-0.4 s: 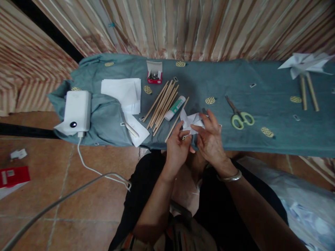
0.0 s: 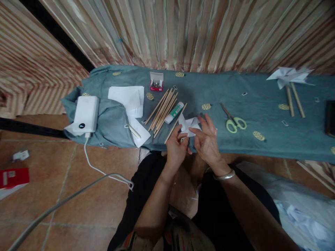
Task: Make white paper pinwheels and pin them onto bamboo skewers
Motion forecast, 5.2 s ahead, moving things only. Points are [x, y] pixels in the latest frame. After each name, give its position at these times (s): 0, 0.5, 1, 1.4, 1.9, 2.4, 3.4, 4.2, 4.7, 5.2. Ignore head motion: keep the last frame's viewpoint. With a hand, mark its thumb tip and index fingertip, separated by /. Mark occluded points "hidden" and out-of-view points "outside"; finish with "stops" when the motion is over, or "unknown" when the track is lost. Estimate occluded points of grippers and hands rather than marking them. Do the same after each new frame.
white paper pinwheel: [188, 127] [189, 126] [188, 127] [190, 127] [190, 127] [190, 129] [212, 125] [210, 125] stops
left hand: [189, 138]/[182, 126] [189, 138]/[182, 126] [190, 138]/[182, 126] [190, 137]/[182, 126] [191, 136]/[182, 127] [190, 137]/[182, 127] [207, 132]/[202, 117] [204, 128]/[192, 115] [207, 131]/[198, 116] [203, 131]/[194, 115]
right hand: [195, 135]/[188, 130] [195, 133]/[188, 129] [192, 135]/[186, 130] [202, 129]/[199, 121] [195, 132]/[194, 132] [200, 127]/[199, 124] [217, 129]/[232, 108] [214, 129]/[236, 108] [219, 125]/[214, 126] [214, 128]/[215, 128]

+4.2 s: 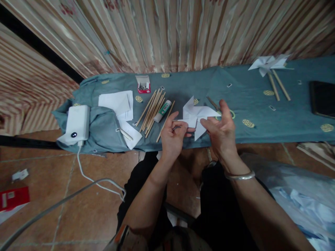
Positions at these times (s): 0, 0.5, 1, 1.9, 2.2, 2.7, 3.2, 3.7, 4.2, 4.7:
white paper pinwheel: [196, 118] [196, 116] [196, 117] [197, 116] [197, 116] [197, 117] [200, 121] [195, 125] stops
left hand: [190, 122]/[179, 111] [193, 124]/[184, 111] [190, 124]/[181, 110] [192, 122]/[182, 109] [192, 122]/[181, 109] [194, 122]/[184, 110] [186, 119]/[183, 113] [194, 126]/[192, 127] stops
right hand: [200, 121]/[219, 99] [202, 116]/[200, 118] [199, 119]/[201, 120] [198, 122]/[208, 124] [197, 121]/[201, 121] [195, 119]/[198, 118] [199, 123]/[201, 122] [192, 128]/[196, 125] [192, 128]/[196, 125] [192, 129]/[195, 128]

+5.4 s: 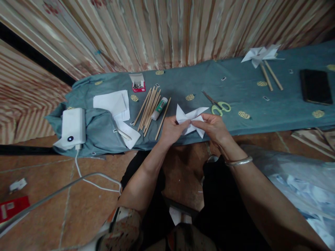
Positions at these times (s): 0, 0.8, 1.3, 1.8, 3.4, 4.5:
white paper pinwheel: [191, 120] [183, 118] [168, 110] [141, 105] [138, 108] [138, 109]
left hand: [191, 121]/[189, 123] [184, 118]/[183, 121] [166, 110]/[165, 111] [140, 105]/[142, 109] [136, 106]/[141, 109] [137, 107]/[140, 109]
right hand: [189, 124]/[194, 124] [182, 119]/[184, 119] [180, 106]/[182, 106] [144, 89]/[141, 87] unknown

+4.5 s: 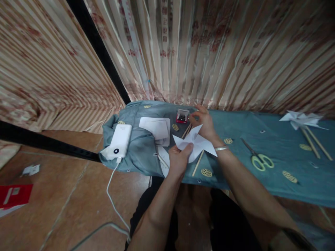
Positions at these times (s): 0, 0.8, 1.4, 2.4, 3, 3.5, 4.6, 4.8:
white paper pinwheel: [194, 144] [217, 154] [233, 161] [238, 168] [240, 169] stops
metal thumbtack: [189, 116] [217, 140] [253, 172] [242, 170] stops
left hand: [196, 143]/[193, 143] [219, 155]/[213, 152] [233, 162]/[229, 163] [244, 170]/[237, 167] [245, 172]/[236, 169] [246, 173]/[237, 170] [252, 173]/[237, 170] [251, 174]/[236, 171]
right hand: [191, 118]/[188, 119] [233, 167]/[230, 169] [256, 175]/[257, 174] [243, 172]/[242, 171] [243, 174]/[245, 172] [243, 174]/[245, 173] [245, 173]/[238, 165] [245, 174]/[239, 168]

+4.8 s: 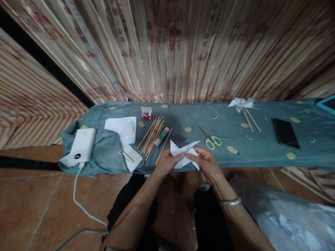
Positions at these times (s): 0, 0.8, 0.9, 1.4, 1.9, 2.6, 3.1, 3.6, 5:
white paper pinwheel: [185, 153] [185, 154] [185, 153] [185, 153] [184, 152] [184, 152] [184, 152] [181, 153] [195, 149]
bamboo skewer: [164, 146] [164, 146] [164, 146] [164, 146] [164, 146] [164, 146] [164, 146] [164, 146] [171, 139]
left hand: [188, 154]/[185, 154] [188, 154]/[183, 156] [188, 153]/[183, 155] [186, 154]/[183, 154] [186, 153]/[182, 155] [186, 154]/[183, 151] [186, 155]/[182, 152] [184, 155]/[180, 153] [166, 145]/[170, 140]
right hand: [186, 155]/[186, 151] [184, 156]/[187, 153] [184, 156]/[187, 153] [184, 155]/[186, 153] [184, 155]/[185, 152] [183, 153]/[185, 151] [182, 153]/[184, 151] [179, 154]/[181, 153] [196, 150]/[194, 148]

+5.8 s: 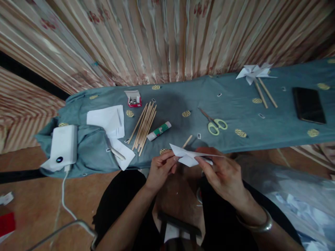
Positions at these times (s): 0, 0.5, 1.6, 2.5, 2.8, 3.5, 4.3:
white paper pinwheel: [189, 157] [190, 158] [192, 157] [195, 148] [193, 144] [186, 148] [187, 148]
bamboo skewer: [181, 150] [187, 152] [193, 152] [176, 167] [177, 166] [178, 163] [176, 183]
left hand: [181, 157]/[183, 155] [183, 161]/[182, 173] [183, 164]/[179, 178] [179, 158]/[185, 163] [181, 161]/[186, 160] [181, 167]/[182, 158] [187, 170]/[186, 165]
right hand: [198, 160]/[194, 158] [200, 160]/[196, 155] [202, 159]/[197, 153] [196, 147]/[195, 147] [192, 145]/[191, 144] [183, 153]/[187, 149] [190, 147]/[193, 147]

